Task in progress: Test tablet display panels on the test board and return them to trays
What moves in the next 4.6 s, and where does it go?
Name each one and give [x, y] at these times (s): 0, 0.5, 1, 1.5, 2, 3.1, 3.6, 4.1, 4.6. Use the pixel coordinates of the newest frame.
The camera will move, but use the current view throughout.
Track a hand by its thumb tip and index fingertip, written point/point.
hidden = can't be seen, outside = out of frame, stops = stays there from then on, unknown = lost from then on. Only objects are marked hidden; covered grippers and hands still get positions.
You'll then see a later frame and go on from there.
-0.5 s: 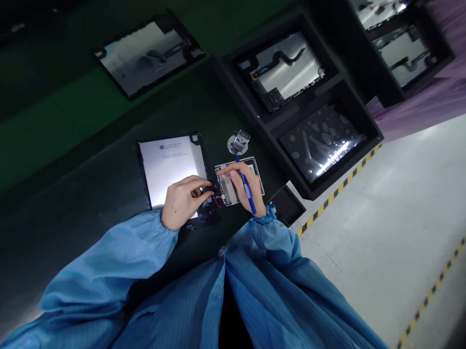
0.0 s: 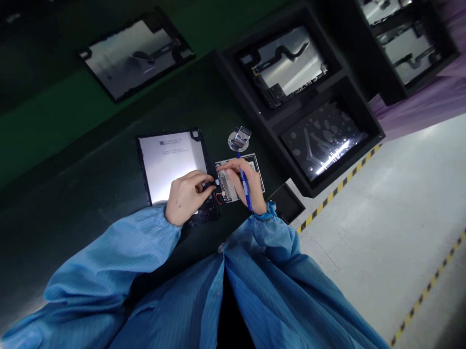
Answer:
tablet display panel with flex cable: [175, 177] [175, 177] [175, 177] [176, 185] [232, 177] [171, 176] [175, 175] [180, 172] [182, 172]
blue pen: [245, 186] [238, 181] [248, 191] [227, 201] [271, 192] [250, 183] [240, 188] [210, 195] [239, 157]
left hand: [214, 185]/[214, 184] [214, 185]/[215, 183] [181, 193]/[178, 169] [115, 187]/[136, 180] [168, 171]/[189, 164] [135, 178]/[135, 172] [139, 178]/[150, 166] [140, 175]/[159, 167] [141, 177]/[161, 170]
right hand: [229, 169]/[222, 169] [224, 179]/[218, 170] [223, 194]/[223, 168] [215, 222]/[204, 171] [242, 178]/[254, 130] [241, 167]/[239, 174] [229, 169]/[229, 157] [188, 188]/[220, 142] [216, 139]/[221, 115]

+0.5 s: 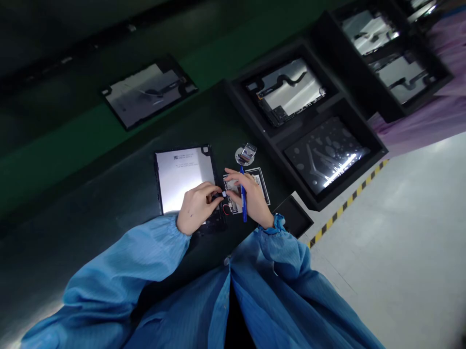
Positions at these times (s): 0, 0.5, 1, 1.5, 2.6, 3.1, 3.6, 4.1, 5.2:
tablet display panel with flex cable: [188, 190] [188, 190] [186, 196] [238, 190] [180, 187] [184, 186] [190, 184] [191, 184] [198, 189]
blue pen: [243, 194] [253, 203] [233, 213] [275, 204] [255, 196] [246, 200] [218, 207] [246, 172] [246, 166]
left hand: [221, 197]/[222, 195] [191, 204]/[189, 182] [133, 198]/[150, 191] [183, 184]/[199, 177] [148, 189]/[148, 183] [152, 189]/[162, 178] [154, 187]/[171, 179] [154, 189]/[172, 182] [158, 194]/[173, 193]
right hand: [230, 191]/[225, 183] [229, 205]/[230, 181] [221, 233]/[212, 184] [249, 191]/[259, 149] [247, 180]/[245, 187] [235, 182]/[235, 171] [197, 200]/[228, 158] [225, 156]/[230, 136] [223, 149]/[230, 159]

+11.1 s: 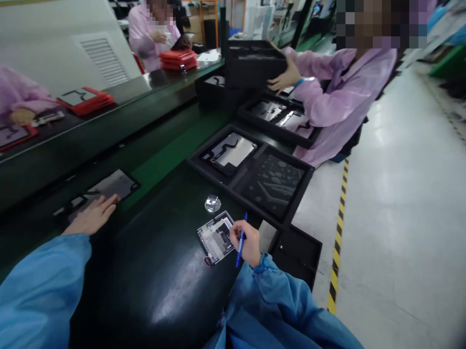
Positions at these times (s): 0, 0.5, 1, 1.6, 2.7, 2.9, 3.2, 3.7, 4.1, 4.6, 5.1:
tablet display panel with flex cable: [29, 264] outside stops
tablet display panel with flex cable: [275, 184] [275, 184] [278, 174] [155, 279] [136, 260] [134, 257] [156, 255] [161, 251] stops
blue pen: [242, 240] [289, 237] [304, 228] [211, 282] [201, 295] [234, 255] [249, 254] [193, 274] [191, 272] [183, 249] [162, 232]
right hand: [234, 230]/[232, 233] [280, 222]/[284, 217] [302, 211]/[316, 203] [197, 275]/[185, 280] [179, 293]/[171, 296] [218, 244]/[212, 244] [235, 233]/[227, 226] [156, 278]/[171, 273] [166, 273]/[179, 276] [157, 250]/[167, 246] [139, 236]/[146, 231]

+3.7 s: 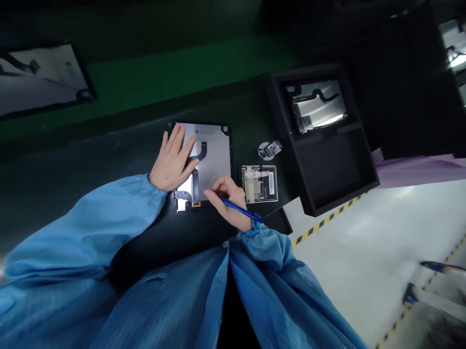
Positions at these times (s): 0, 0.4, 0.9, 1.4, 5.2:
blue pen: [240, 208] [234, 205] [244, 183] [220, 151] [377, 86]
left hand: [198, 161]/[197, 137] [191, 159]/[199, 145] [193, 161]/[204, 152] [198, 165]/[202, 157] [147, 57]/[129, 29]
right hand: [205, 191]/[216, 194] [207, 190]/[219, 201] [217, 167]/[224, 169] [198, 140]/[204, 140] [370, 68]/[367, 60]

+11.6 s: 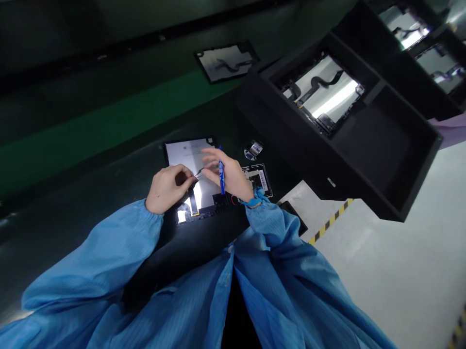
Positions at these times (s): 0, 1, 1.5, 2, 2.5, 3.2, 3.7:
blue pen: [221, 173] [250, 196] [250, 195] [250, 195] [250, 195] [247, 194] [251, 188]
left hand: [193, 178]/[189, 181] [223, 187]/[224, 186] [225, 189]/[226, 188] [225, 189]/[225, 189] [225, 189]/[226, 188] [224, 189]/[226, 189] [224, 189]/[223, 181]
right hand: [203, 171]/[201, 153] [244, 183]/[234, 177] [243, 183]/[235, 180] [243, 185]/[235, 180] [242, 184]/[235, 180] [236, 185]/[232, 178] [235, 180]/[237, 170]

